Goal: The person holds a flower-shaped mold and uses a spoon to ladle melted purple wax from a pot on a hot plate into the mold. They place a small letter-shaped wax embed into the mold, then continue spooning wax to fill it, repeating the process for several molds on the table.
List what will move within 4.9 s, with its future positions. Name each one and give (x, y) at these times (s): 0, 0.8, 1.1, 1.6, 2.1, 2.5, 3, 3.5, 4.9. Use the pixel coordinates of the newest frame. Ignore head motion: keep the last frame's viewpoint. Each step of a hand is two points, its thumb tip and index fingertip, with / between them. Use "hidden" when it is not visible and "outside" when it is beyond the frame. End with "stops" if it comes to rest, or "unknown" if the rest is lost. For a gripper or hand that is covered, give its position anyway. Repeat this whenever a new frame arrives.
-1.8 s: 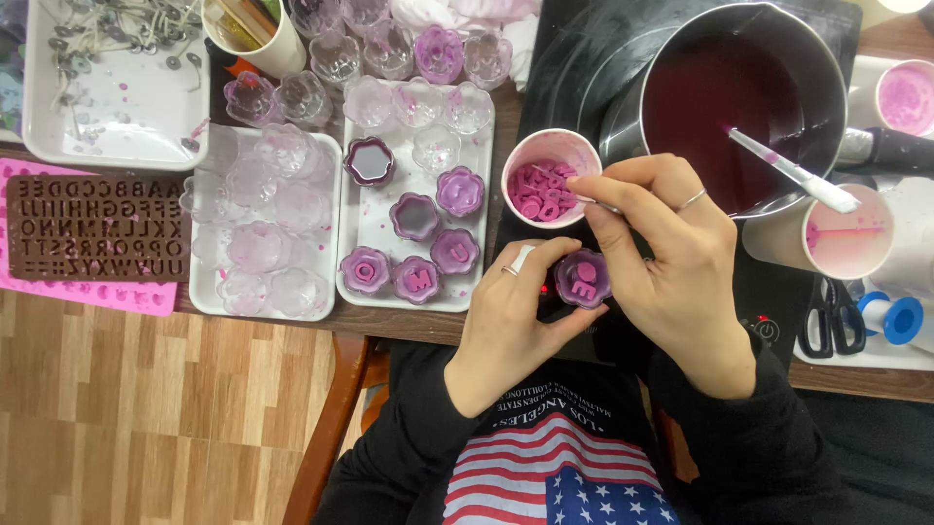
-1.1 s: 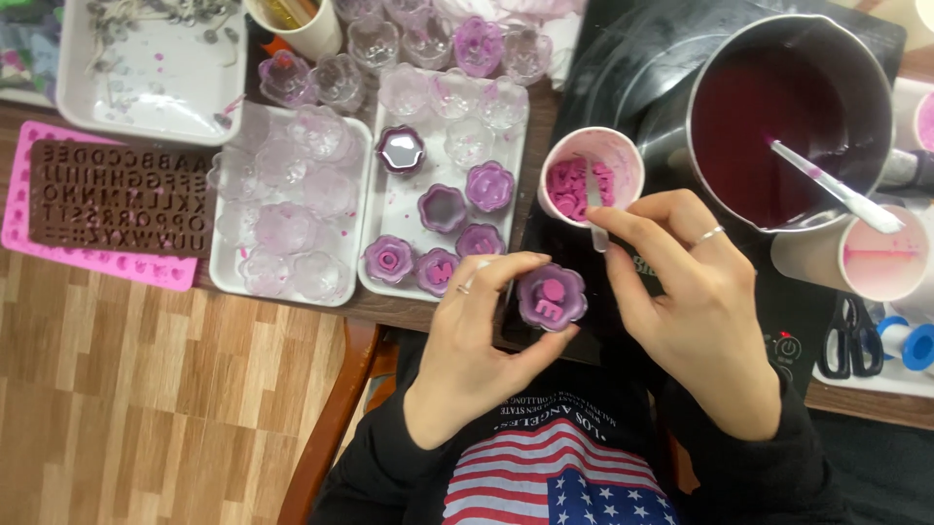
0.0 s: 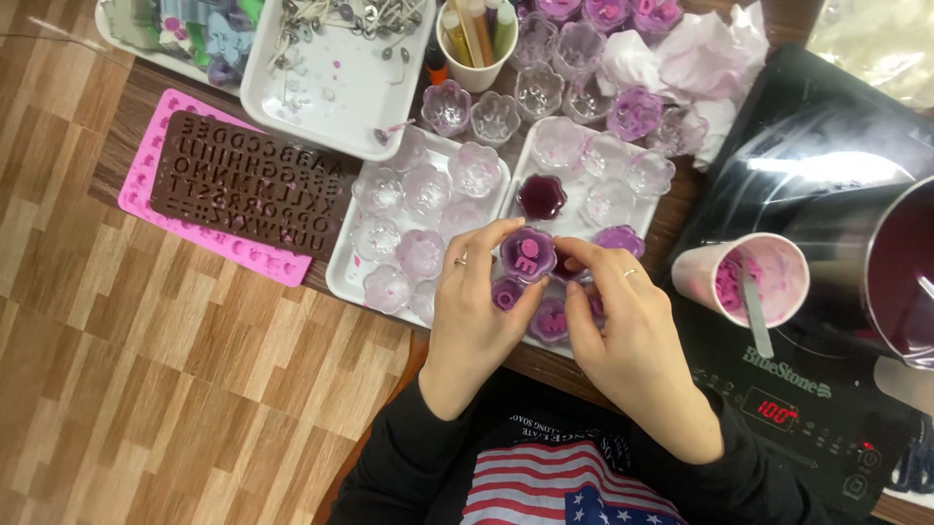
clear flower-shaped mold: (609, 204) (609, 204) (609, 204) (609, 204) (609, 204) (609, 204) (609, 204) (603, 207) (683, 396)
left hand: (538, 277)/(515, 221) (524, 278)/(513, 216) (521, 278)/(514, 217) (522, 279)/(517, 214) (565, 249)/(565, 202) (579, 240)/(597, 182) (575, 239)/(589, 165) (563, 238)/(584, 157) (686, 426)/(676, 362)
right hand: (572, 286)/(562, 241) (559, 282)/(556, 239) (559, 278)/(561, 240) (567, 275)/(571, 237) (610, 254)/(620, 203) (590, 247)/(632, 188) (580, 234)/(619, 188) (583, 228)/(628, 188) (732, 349)/(782, 273)

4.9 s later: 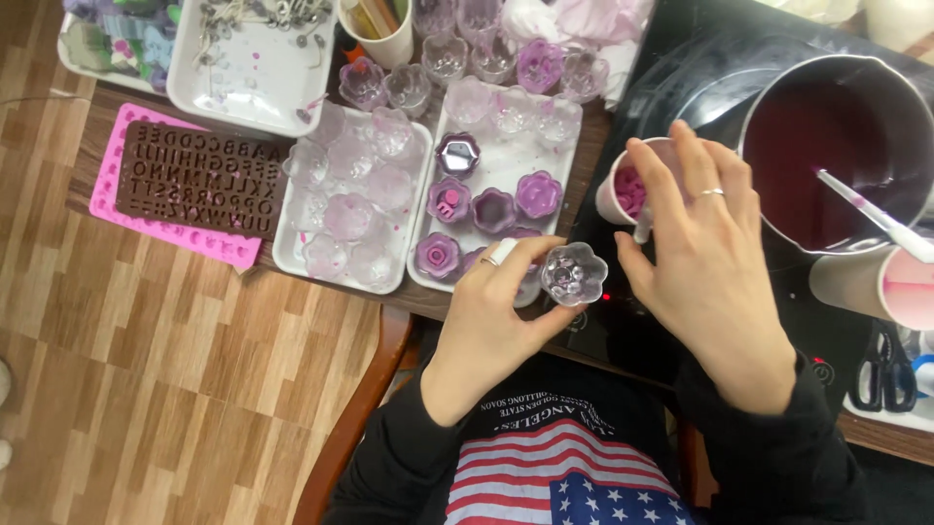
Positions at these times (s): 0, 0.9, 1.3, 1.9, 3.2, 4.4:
metal tweezers: (644, 222) (765, 389) (867, 417) (888, 408) hidden (868, 404)
paper cup of pink wax letters: (636, 184) (780, 350) (909, 392) outside (928, 369) (928, 369)
clear flower-shaped mold: (574, 274) (665, 314) (752, 347) (815, 357) (813, 306) (720, 271)
long metal spoon with white handle: (879, 216) (879, 216) (879, 216) (879, 216) (872, 230) (807, 245)
left hand: (581, 303)/(562, 242) (670, 347)/(663, 281) (745, 383)/(750, 314) (808, 392)/(812, 325) (809, 346)/(807, 274) (724, 308)/(712, 239)
right hand: (625, 235)/(640, 145) (755, 384)/(819, 303) (860, 415)/outside (883, 408)/outside (901, 294)/outside (846, 281)/(869, 272)

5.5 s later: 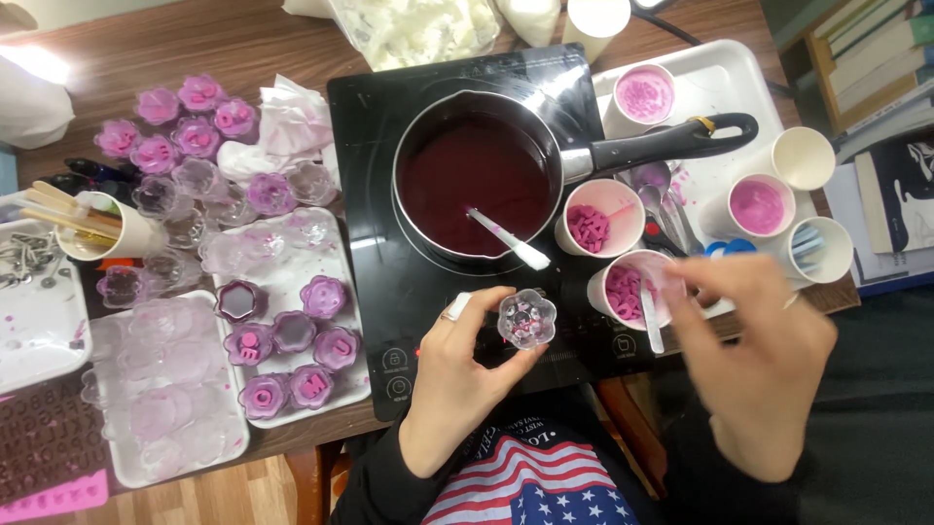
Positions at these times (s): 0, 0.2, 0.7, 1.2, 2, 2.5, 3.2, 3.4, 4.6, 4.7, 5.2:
metal tweezers: (649, 318) (649, 318) (649, 318) (595, 401) (393, 328) (383, 314) (363, 312) stops
paper cup of pink wax letters: (636, 289) (636, 289) (637, 304) (575, 380) (366, 303) (364, 286) stops
paper cup of pink wax letters: (601, 219) (601, 219) (613, 233) (543, 295) (362, 220) (361, 204) (348, 205) stops
clear flower-shaped mold: (527, 318) (539, 321) (535, 325) (460, 355) (324, 320) (319, 300) (284, 330) (297, 348) (566, 352) (559, 347) (528, 324)
steel saucepan with black handle: (477, 175) (477, 175) (477, 175) (477, 175) (477, 175) (477, 175) (477, 175) (477, 175) (477, 175) (486, 162) (511, 165)
left hand: (540, 341)/(514, 292) (551, 347)/(527, 296) (549, 349)/(521, 302) (478, 381)/(443, 330) (352, 342)/(302, 303) (347, 322)/(298, 282) (319, 343)/(250, 315) (339, 359)/(255, 324) (581, 380)/(542, 313) (575, 376)/(536, 310) (542, 356)/(512, 293)
right hand: (659, 284)/(676, 260) (665, 272)/(667, 236) (638, 270)/(643, 249) (573, 339)/(571, 319) (368, 259)/(369, 250) (373, 249)/(366, 225) (377, 303)/(371, 288) (384, 299)/(375, 286) (615, 176)/(626, 124) (622, 179)/(632, 135) (647, 180)/(658, 149)

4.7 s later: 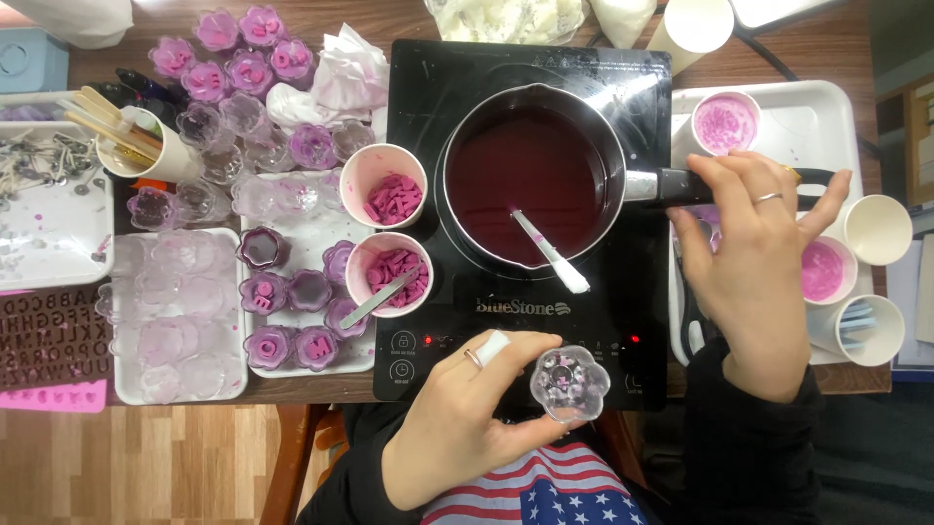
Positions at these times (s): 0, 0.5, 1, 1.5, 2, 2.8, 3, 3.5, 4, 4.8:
clear flower-shaped mold: (571, 384) (542, 350) (530, 330) (524, 323) (517, 317) (522, 311) stops
long metal spoon with white handle: (549, 249) (549, 249) (549, 249) (568, 225) (635, 239) (632, 233) (635, 234) (658, 268) (671, 316) (655, 244)
steel saucepan with black handle: (534, 175) (557, 180) stops
left hand: (581, 416)/(555, 342) (549, 385)/(532, 315) (540, 358)/(519, 306) (535, 353)/(509, 300) (528, 345)/(499, 290) (533, 339)/(499, 281) (536, 334)/(497, 278) stops
right hand: (670, 218)/(692, 176) (694, 223)/(714, 195) (646, 290)/(655, 247) (595, 252)/(602, 241) (696, 240)/(693, 237) (736, 248)/(722, 255) (744, 260)/(733, 264) (781, 284)/(765, 295) (793, 342)/(772, 343) (789, 272)/(761, 272)

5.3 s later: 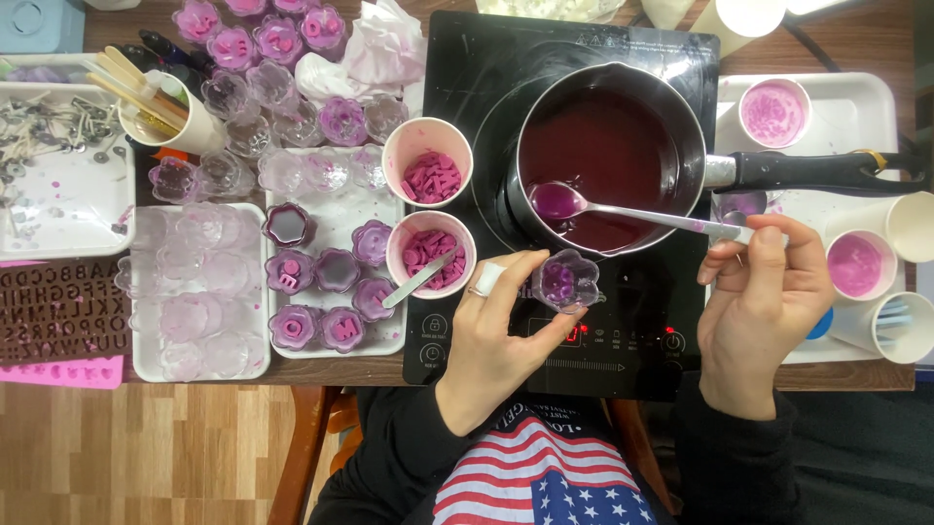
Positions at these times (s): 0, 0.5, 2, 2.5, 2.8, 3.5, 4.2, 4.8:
long metal spoon with white handle: (661, 217) (683, 224) (678, 222) (662, 210) (690, 236) (688, 318) (690, 217) (657, 208)
right hand: (771, 226)/(752, 229) (815, 242)/(797, 250) (765, 228)/(750, 231) (784, 227)/(768, 234) (829, 251)/(811, 262) (847, 367)/(835, 347) (805, 241)/(783, 247) (781, 217)/(761, 220)

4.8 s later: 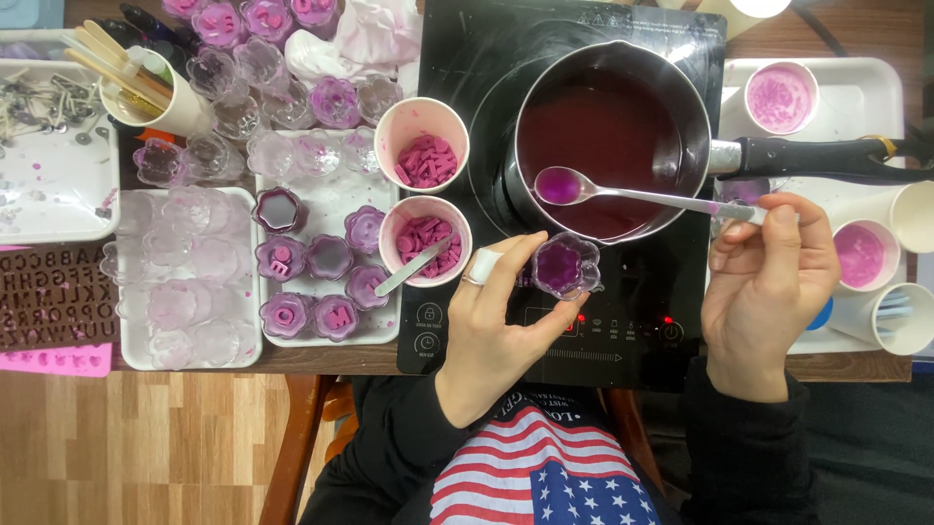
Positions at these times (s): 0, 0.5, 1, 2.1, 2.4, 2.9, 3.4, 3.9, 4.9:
long metal spoon with white handle: (660, 198) (697, 236) (706, 291) (685, 201) (685, 214) (655, 198) (703, 233) (711, 288) (687, 203)
right hand: (787, 207)/(766, 211) (854, 242)/(824, 256) (861, 318)/(833, 320) (797, 242)/(764, 231) (777, 218)/(741, 220) (785, 207)/(753, 213) (859, 246)/(820, 258) (871, 299)/(821, 313) (805, 222)/(763, 228)

